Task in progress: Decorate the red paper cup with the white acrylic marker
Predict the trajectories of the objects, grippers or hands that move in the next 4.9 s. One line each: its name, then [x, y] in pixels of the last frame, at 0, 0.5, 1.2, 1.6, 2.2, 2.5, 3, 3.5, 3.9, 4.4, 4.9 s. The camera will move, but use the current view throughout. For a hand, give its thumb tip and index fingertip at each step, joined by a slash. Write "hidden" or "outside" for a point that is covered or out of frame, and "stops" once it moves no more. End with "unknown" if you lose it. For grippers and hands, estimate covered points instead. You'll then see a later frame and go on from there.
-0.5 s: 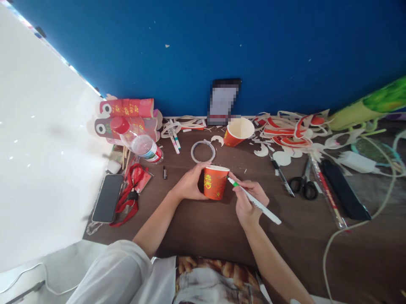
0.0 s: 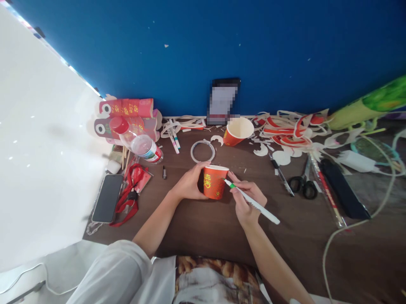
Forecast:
red paper cup with gold characters: [214, 182] [215, 183] [215, 182] [214, 182] [215, 182] [214, 181] [214, 181] [211, 176] [209, 175] [207, 171] [194, 156]
white acrylic marker with green band: [252, 201] [254, 202] [253, 203] [253, 204] [255, 204] [253, 204] [250, 203] [259, 194] [249, 191] [245, 191] [240, 189]
left hand: [215, 200]/[211, 163] [215, 200]/[211, 163] [214, 199]/[211, 162] [214, 200]/[210, 162] [214, 200]/[211, 162] [214, 200]/[211, 163] [214, 198]/[211, 163] [212, 191]/[205, 155] [212, 189]/[198, 152] [213, 184]/[196, 151] [207, 169]/[175, 145]
right hand: [232, 187]/[233, 185] [235, 187]/[235, 185] [233, 189]/[233, 188] [232, 191]/[232, 190] [234, 190]/[233, 189] [233, 191]/[232, 189] [230, 189]/[231, 189] [244, 179]/[244, 177] [237, 176]/[238, 170] [233, 177]/[233, 171] [228, 177]/[228, 171]

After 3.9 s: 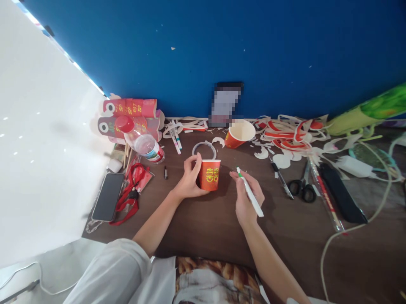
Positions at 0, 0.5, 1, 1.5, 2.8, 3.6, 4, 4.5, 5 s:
red paper cup with gold characters: [210, 176] [208, 172] [196, 157] [207, 163] [215, 175] [216, 186] stops
white acrylic marker with green band: [250, 193] [246, 193] [241, 191] [237, 188] [243, 199] [252, 221] [253, 220] stops
left hand: [212, 190]/[200, 153] [214, 185]/[199, 152] [208, 170]/[177, 145] [216, 179]/[193, 152] [214, 190]/[208, 159] [224, 201]/[220, 170] [225, 202]/[219, 173] stops
right hand: [238, 178]/[239, 172] [234, 179]/[234, 173] [229, 179]/[229, 173] [223, 180]/[228, 169] [230, 185]/[231, 178] [228, 196]/[232, 202] [228, 195]/[233, 202] [226, 195]/[232, 202] [230, 194]/[235, 201]

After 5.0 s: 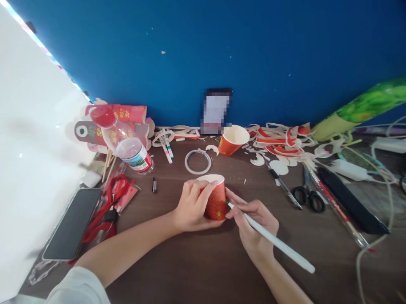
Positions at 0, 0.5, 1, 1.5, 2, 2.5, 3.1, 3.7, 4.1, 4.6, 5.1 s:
right hand: [233, 205]/[239, 213] [231, 205]/[238, 214] [232, 206]/[238, 213] [230, 207]/[235, 213] [230, 205]/[235, 210] [229, 204]/[234, 208] [234, 203]/[238, 205] [234, 202]/[238, 204] [235, 206]/[239, 205] [232, 204]/[234, 205] [233, 206]/[236, 204]

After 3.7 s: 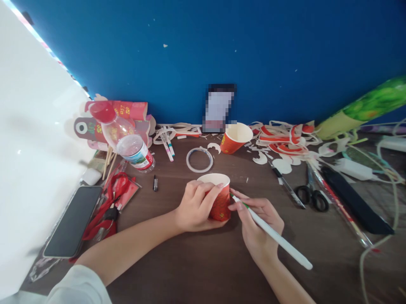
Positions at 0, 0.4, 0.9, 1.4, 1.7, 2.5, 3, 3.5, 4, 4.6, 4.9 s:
white acrylic marker with green band: [270, 231] [273, 233] [269, 232] [270, 232] [271, 233] [273, 239] [275, 238] [277, 244] [275, 244] [277, 243] [273, 244]
left hand: [228, 216]/[222, 184] [228, 216]/[222, 184] [228, 216]/[222, 184] [228, 216]/[223, 185] [223, 213]/[222, 181] [224, 213]/[226, 185] [224, 213]/[227, 184] [223, 213]/[223, 183] [224, 213]/[223, 182] [224, 213]/[220, 177] [224, 212]/[220, 176]

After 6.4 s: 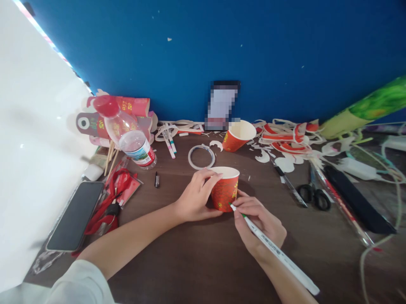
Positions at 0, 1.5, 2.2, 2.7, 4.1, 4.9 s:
white acrylic marker with green band: [272, 247] [278, 252] [279, 252] [280, 249] [279, 243] [276, 243]
right hand: [235, 212]/[238, 215] [238, 215]/[241, 222] [238, 213]/[242, 220] [240, 212]/[243, 218] [242, 207]/[245, 212] [240, 209]/[243, 210]

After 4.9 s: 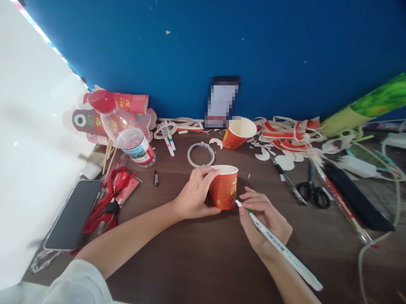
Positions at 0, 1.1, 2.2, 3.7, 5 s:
white acrylic marker with green band: [276, 241] [276, 241] [273, 240] [271, 234] [268, 230]
right hand: [240, 208]/[242, 208] [242, 206]/[244, 208] [239, 206]/[241, 206] [240, 202]/[242, 199] [240, 201]/[243, 196]

